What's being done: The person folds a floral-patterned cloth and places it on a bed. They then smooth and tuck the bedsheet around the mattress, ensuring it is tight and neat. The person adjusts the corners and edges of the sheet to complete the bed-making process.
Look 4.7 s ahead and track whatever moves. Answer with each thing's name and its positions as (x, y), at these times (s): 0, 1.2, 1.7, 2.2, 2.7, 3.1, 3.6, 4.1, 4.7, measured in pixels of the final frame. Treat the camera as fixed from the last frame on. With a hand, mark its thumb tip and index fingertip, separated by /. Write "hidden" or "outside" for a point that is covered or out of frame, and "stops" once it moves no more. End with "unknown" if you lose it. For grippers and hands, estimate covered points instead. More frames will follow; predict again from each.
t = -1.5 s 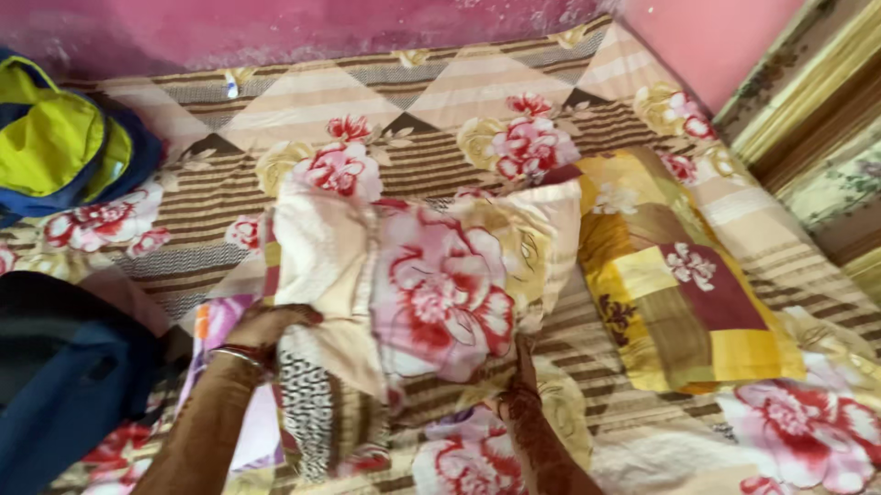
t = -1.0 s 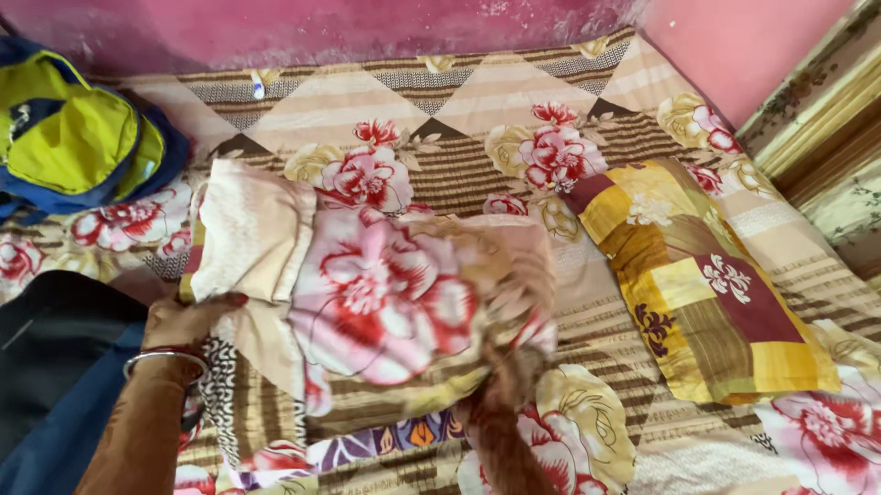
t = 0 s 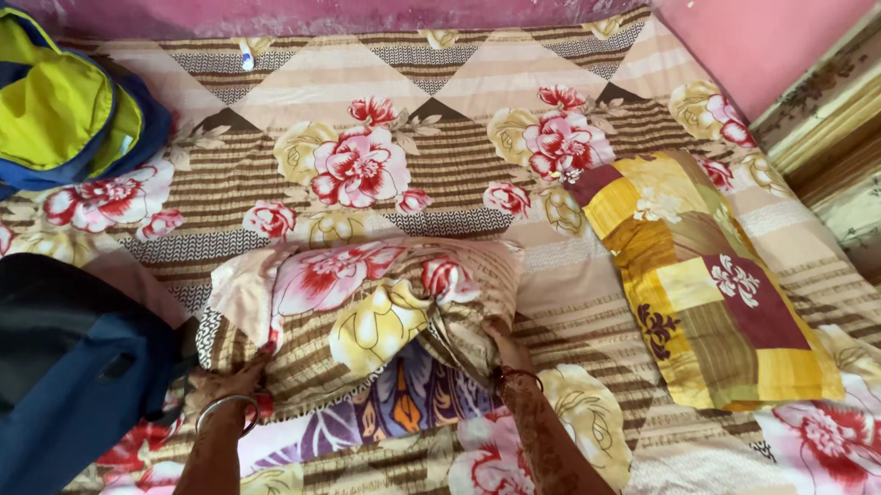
floral striped pillow cover: (358, 316) (340, 291) (368, 344) (383, 352) (364, 368) (376, 367) (356, 346) stops
left hand: (267, 353)/(206, 366) (103, 303)/(91, 292) (248, 399)/(193, 386) (341, 369)/(285, 355) (182, 389)/(108, 411) (327, 335)/(295, 302) (356, 362)/(314, 333) (500, 412)/(450, 376) (728, 438)/(675, 386)
right hand: (489, 326)/(489, 340) (546, 294)/(546, 287) (489, 344)/(505, 316) (396, 411)/(406, 351) (394, 406)/(406, 348) (363, 355)/(369, 312) (454, 371)/(476, 330) (585, 426)/(618, 390) (762, 433)/(807, 412)

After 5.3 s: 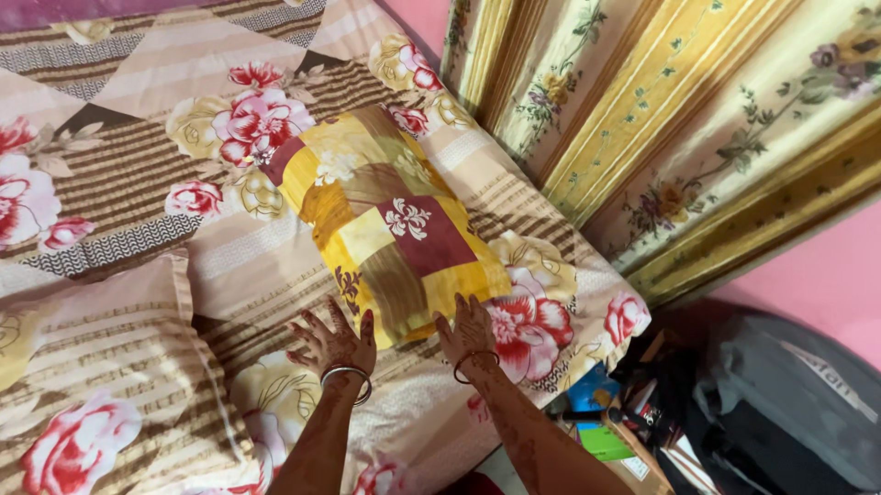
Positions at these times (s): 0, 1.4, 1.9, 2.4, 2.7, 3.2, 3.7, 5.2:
yellow and maroon patchwork pillow: (383, 224) (392, 223) (397, 227) (404, 228) (415, 217) (362, 234) outside outside
left hand: (372, 314)/(330, 296) (365, 276)/(339, 293) (360, 269)/(336, 302) (370, 248)/(349, 281) (376, 225)/(354, 253) (279, 232)/(258, 236) outside (148, 383)/(57, 377)
right hand: (438, 318)/(462, 296) (454, 235)/(466, 224) (455, 238)/(470, 230) (458, 224)/(469, 233) (463, 202)/(477, 215) (436, 110)/(432, 114) (94, 182)/(95, 177) (215, 370)/(229, 326)

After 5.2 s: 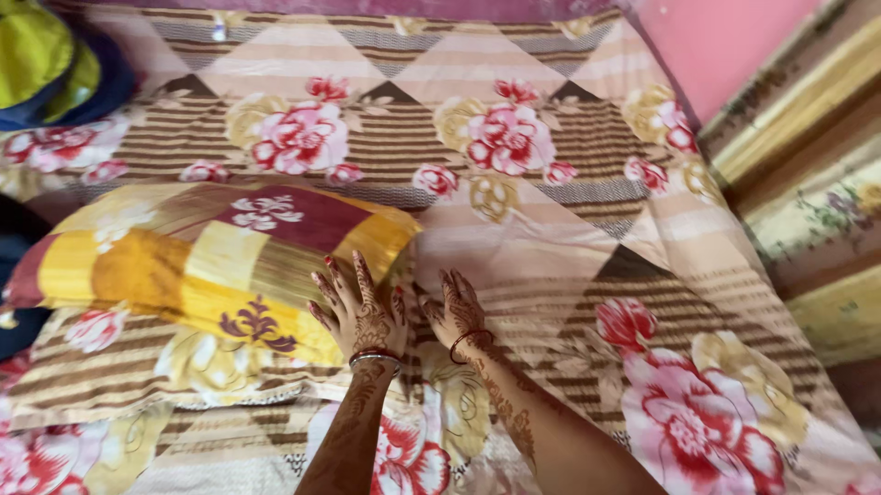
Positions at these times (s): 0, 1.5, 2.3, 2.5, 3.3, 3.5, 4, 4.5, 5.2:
left hand: (399, 287)/(354, 250) (602, 429)/(580, 389) (599, 453)/(574, 409) (598, 460)/(574, 416) (600, 450)/(581, 409) (604, 449)/(583, 408) (605, 456)/(585, 414) (602, 453)/(583, 412) (603, 448)/(580, 407)
right hand: (424, 302)/(445, 271) (650, 442)/(673, 415) (656, 463)/(690, 437) (656, 467)/(687, 440) (649, 401)/(651, 387) (756, 383)/(768, 374) (627, 431)/(652, 405) (629, 433)/(674, 409) (641, 456)/(670, 426)

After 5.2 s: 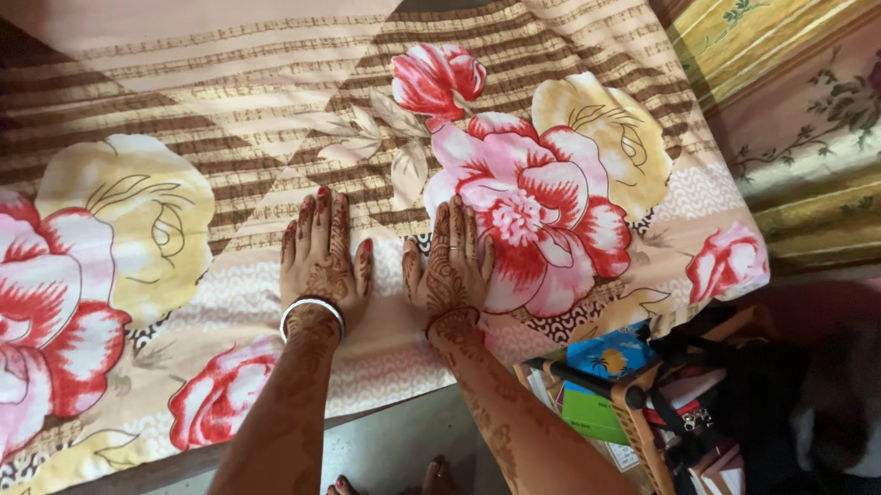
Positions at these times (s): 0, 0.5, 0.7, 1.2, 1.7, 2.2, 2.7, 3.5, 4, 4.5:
floral striped bedsheet: (351, 193) (323, 209) (306, 221) (248, 280) (203, 291) (185, 291) (215, 293) (226, 258) (173, 250) (192, 228)
left hand: (363, 244)/(334, 195) (354, 295)/(327, 243) (359, 339)/(339, 288) (365, 402)/(335, 332) (318, 400)/(338, 383) (341, 404)/(330, 375) (315, 391)/(286, 396) (298, 390)/(324, 380) (211, 416)/(289, 380) (282, 345)/(323, 311)
right hand: (412, 246)/(450, 205) (372, 302)/(356, 261) (372, 349)/(356, 304) (386, 393)/(373, 349) (390, 393)/(373, 380) (407, 391)/(438, 368) (408, 366)/(401, 375) (395, 377)/(399, 385) (388, 353)/(388, 351) (404, 302)/(394, 311)

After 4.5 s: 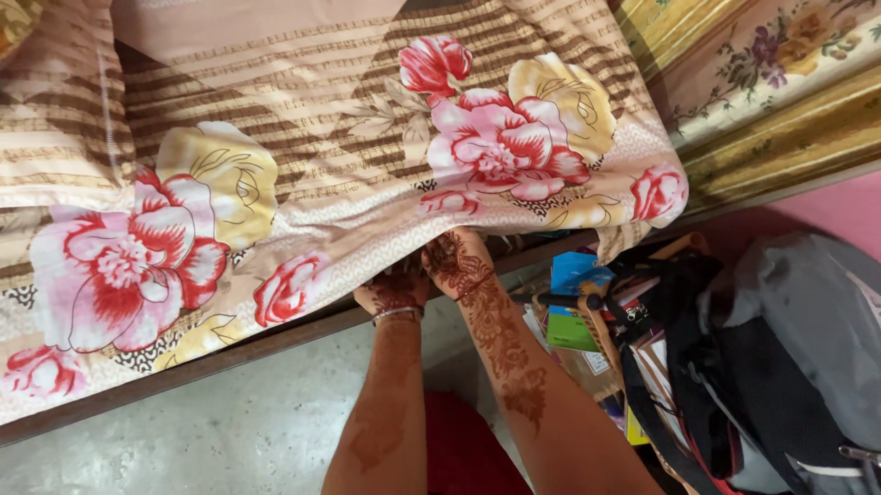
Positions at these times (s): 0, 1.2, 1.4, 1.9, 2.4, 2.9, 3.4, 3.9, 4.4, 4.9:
floral striped bedsheet: (337, 151) (340, 156) (336, 149) (331, 129) stops
left hand: (353, 258)/(378, 237) (366, 267)/(372, 255) (375, 273)/(381, 261) (417, 216)/(412, 220) (417, 185)/(411, 139) (460, 85)/(453, 29) (480, 5)/outside (480, 5)/outside outside outside
right hand: (446, 221)/(440, 227) (465, 259)/(464, 264) (474, 263)/(473, 265) (462, 224)/(464, 209) (459, 202)/(459, 196) (488, 100)/(487, 71) (505, 50)/(501, 12) (486, 7)/outside outside (574, 33)/(594, 18)

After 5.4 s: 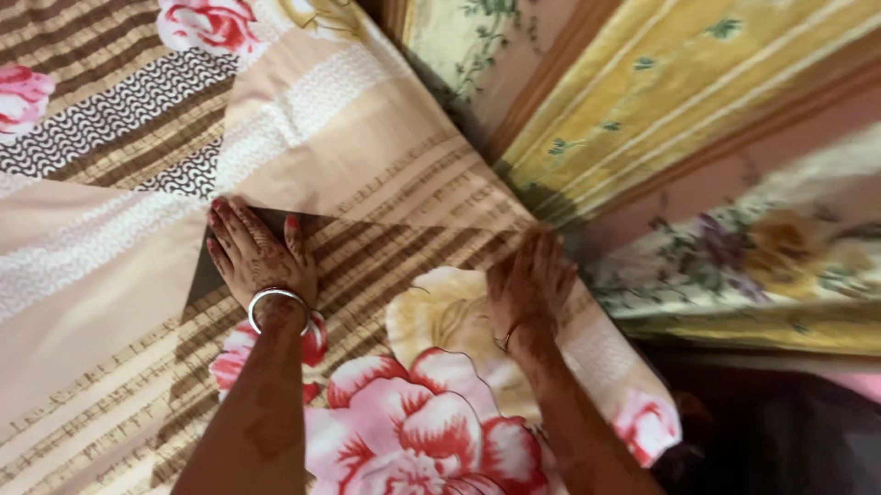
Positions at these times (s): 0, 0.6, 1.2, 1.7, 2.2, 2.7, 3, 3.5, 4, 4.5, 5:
floral striped bedsheet: (275, 268) (275, 268) (275, 268) (328, 283) (303, 288) (227, 329) (231, 317) (317, 273) (376, 260) (357, 274) (357, 274)
left hand: (291, 220)/(232, 200) (518, 312)/(525, 261) (518, 287)/(529, 241) (499, 322)/(532, 270) (475, 332)/(518, 290) (432, 390)/(448, 369) (452, 363)/(470, 345) (502, 328)/(508, 305) (550, 299)/(544, 274) (603, 320)/(607, 270) (566, 361)/(550, 297)
right hand: (477, 277)/(513, 234) (559, 340)/(587, 305) (524, 335)/(561, 291) (526, 346)/(543, 291) (509, 386)/(534, 332) (487, 331)/(501, 338) (484, 319)/(501, 332) (537, 304)/(542, 311) (587, 374)/(606, 379) (590, 354)/(632, 317) (580, 368)/(626, 320)

